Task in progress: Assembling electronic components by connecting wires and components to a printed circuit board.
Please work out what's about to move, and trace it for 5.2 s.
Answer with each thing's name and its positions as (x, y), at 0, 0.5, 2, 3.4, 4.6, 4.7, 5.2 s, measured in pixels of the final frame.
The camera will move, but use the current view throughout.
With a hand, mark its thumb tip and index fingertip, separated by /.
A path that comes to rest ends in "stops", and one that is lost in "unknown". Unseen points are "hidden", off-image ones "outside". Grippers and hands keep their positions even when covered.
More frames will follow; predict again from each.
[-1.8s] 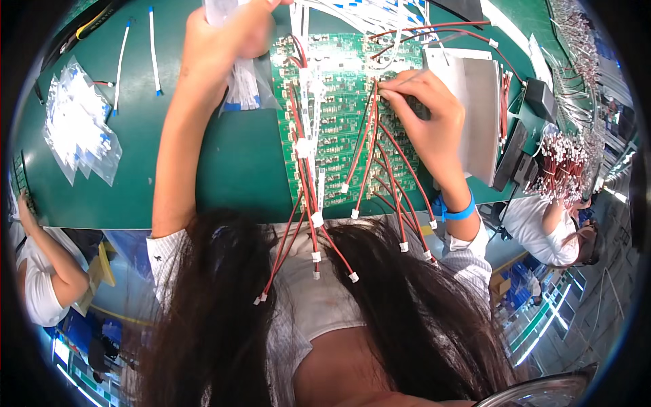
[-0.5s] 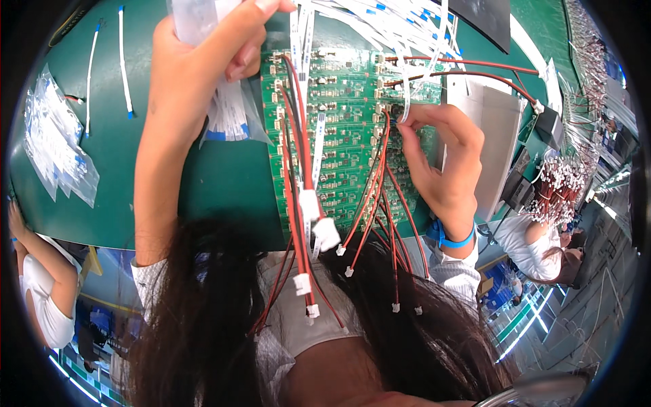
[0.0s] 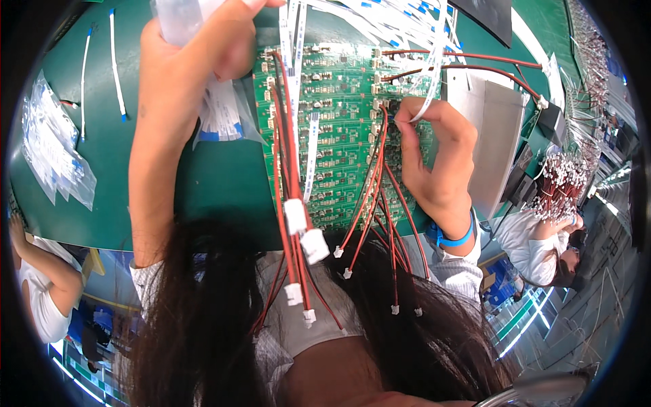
clear plastic bag of ribbon cables: (214, 81) hidden (211, 76) (213, 81) (218, 70) stops
white ribbon cable with blue tips: (438, 61) (414, 66) (426, 64) (426, 54) (419, 52) (415, 54) (421, 47)
right hand: (402, 123)/(420, 109) (405, 120)/(427, 112) (405, 119)/(415, 115) (396, 120)/(405, 113) (401, 111)/(406, 110) (401, 111)/(406, 111) (396, 105)/(403, 102)

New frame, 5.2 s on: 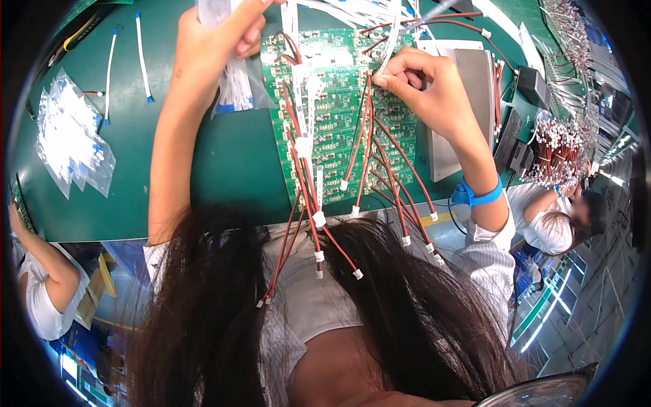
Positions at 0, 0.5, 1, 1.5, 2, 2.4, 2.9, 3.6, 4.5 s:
clear plastic bag of ribbon cables: (232, 59) (232, 59) (238, 57) (234, 59) (233, 56) (237, 55) (232, 57) (230, 49) (228, 45)
white ribbon cable with blue tips: (394, 31) (396, 29) (396, 29) (397, 30) (400, 27) (428, 36) outside hidden hidden
left hand: outside/(270, 6) outside/(272, 5) outside/(273, 11) outside/(267, 11) outside/(269, 9) outside/(281, 2) (269, 0)/(275, 6) outside outside
right hand: (381, 82)/(387, 79) (380, 80)/(385, 77) (382, 80)/(386, 77) (382, 80)/(387, 78) (385, 76)/(388, 76) (418, 70)/(421, 61) outside (421, 22)/(424, 23) (432, 36)/(430, 34)

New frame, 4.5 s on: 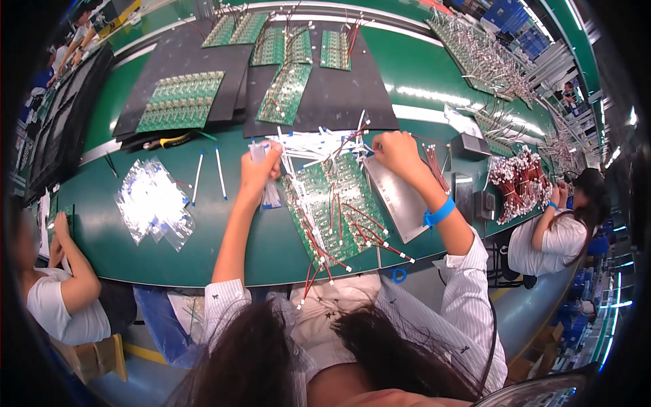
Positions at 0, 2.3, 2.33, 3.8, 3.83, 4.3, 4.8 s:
clear plastic bag of ribbon cables: (267, 176) (263, 176) (264, 178) (255, 188) stops
white ribbon cable with blue tips: (358, 146) (386, 153) (381, 155) (357, 181) (357, 181) (372, 195) (375, 200)
left hand: (280, 145)/(281, 149) (276, 144)/(277, 147) (276, 145)/(277, 147) (270, 154)/(271, 157) stops
right hand: (380, 152)/(379, 151) (368, 173)/(364, 172) (366, 173)/(361, 174) (350, 187)/(348, 182) (350, 187)/(348, 182) (352, 187)/(351, 181) (352, 191)/(353, 185)

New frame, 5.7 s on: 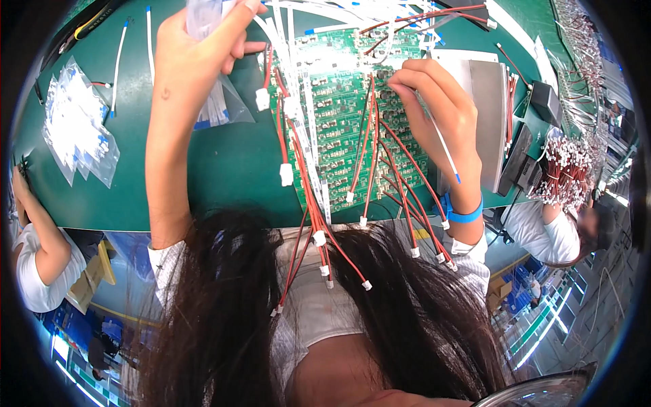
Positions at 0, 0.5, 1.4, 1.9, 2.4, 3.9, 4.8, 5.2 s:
white ribbon cable with blue tips: (433, 124) (418, 131) (418, 35) (413, 35) (415, 31) (411, 31) (439, 38) (454, 30)
right hand: (401, 89)/(403, 79) (395, 97)/(392, 82) (394, 83)/(417, 67) (390, 85)/(411, 69) (390, 85)/(408, 78) (389, 84)/(406, 70) (391, 84)/(412, 71) (408, 90)/(427, 76)

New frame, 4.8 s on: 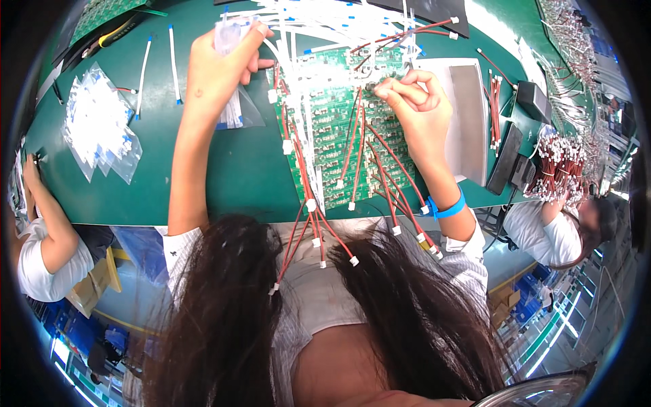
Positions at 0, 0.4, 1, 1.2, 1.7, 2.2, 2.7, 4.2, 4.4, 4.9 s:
clear plastic bag of ribbon cables: (234, 81) (231, 75) (198, 231) (272, 319) (420, 329) (403, 359) (260, 325) hidden (267, 92) (236, 77)
white ribbon cable with blue tips: (411, 49) (419, 41) (424, 25) (534, 241) hidden hidden hidden hidden hidden hidden
white ribbon cable with blue tips: hidden hidden hidden hidden hidden (528, 313) (572, 206) (382, 53) (384, 55) (387, 55)
left hand: (267, 27)/(272, 34) (265, 22)/(270, 28) (143, 210)/(224, 99) (301, 341)/(361, 238) (473, 331)/(490, 275) (494, 343)/(481, 317) (362, 344)/(366, 216) outside/(271, 6) outside outside/(266, 6)
right hand: (381, 93)/(400, 80) (396, 97)/(411, 84) (434, 34)/(425, 20) (523, 80)/(522, 56) (552, 343)/(567, 344) (477, 312)/(508, 308) (491, 235)/(496, 220) (383, 98)/(385, 92) (384, 100)/(383, 91) (381, 97)/(397, 69)

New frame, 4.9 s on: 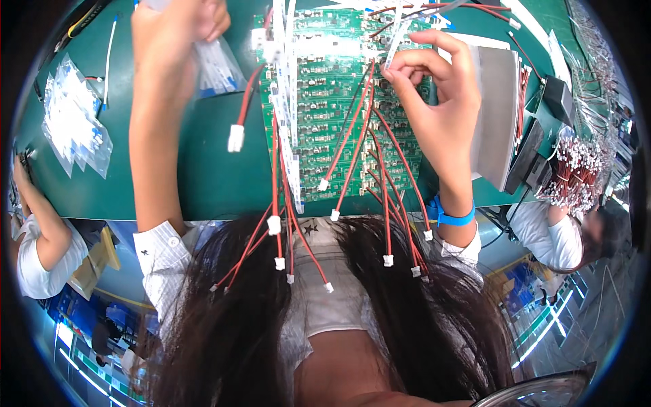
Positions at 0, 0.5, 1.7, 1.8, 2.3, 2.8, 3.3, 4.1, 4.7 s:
clear plastic bag of ribbon cables: (206, 49) (218, 53) (239, 50) (220, 65) (227, 60) (220, 53) (219, 57) (222, 43) (242, 4)
white ribbon cable with blue tips: (402, 22) (416, 19) (420, 28) (409, 26) (413, 30) (406, 23) (436, 55) (411, 125) hidden
right hand: (392, 73)/(414, 40) (395, 74)/(435, 71) (394, 72)/(421, 54) (392, 73)/(418, 52) (398, 71)/(420, 55) (393, 77)/(403, 66) (396, 77)/(402, 73) (397, 83)/(391, 75) outside

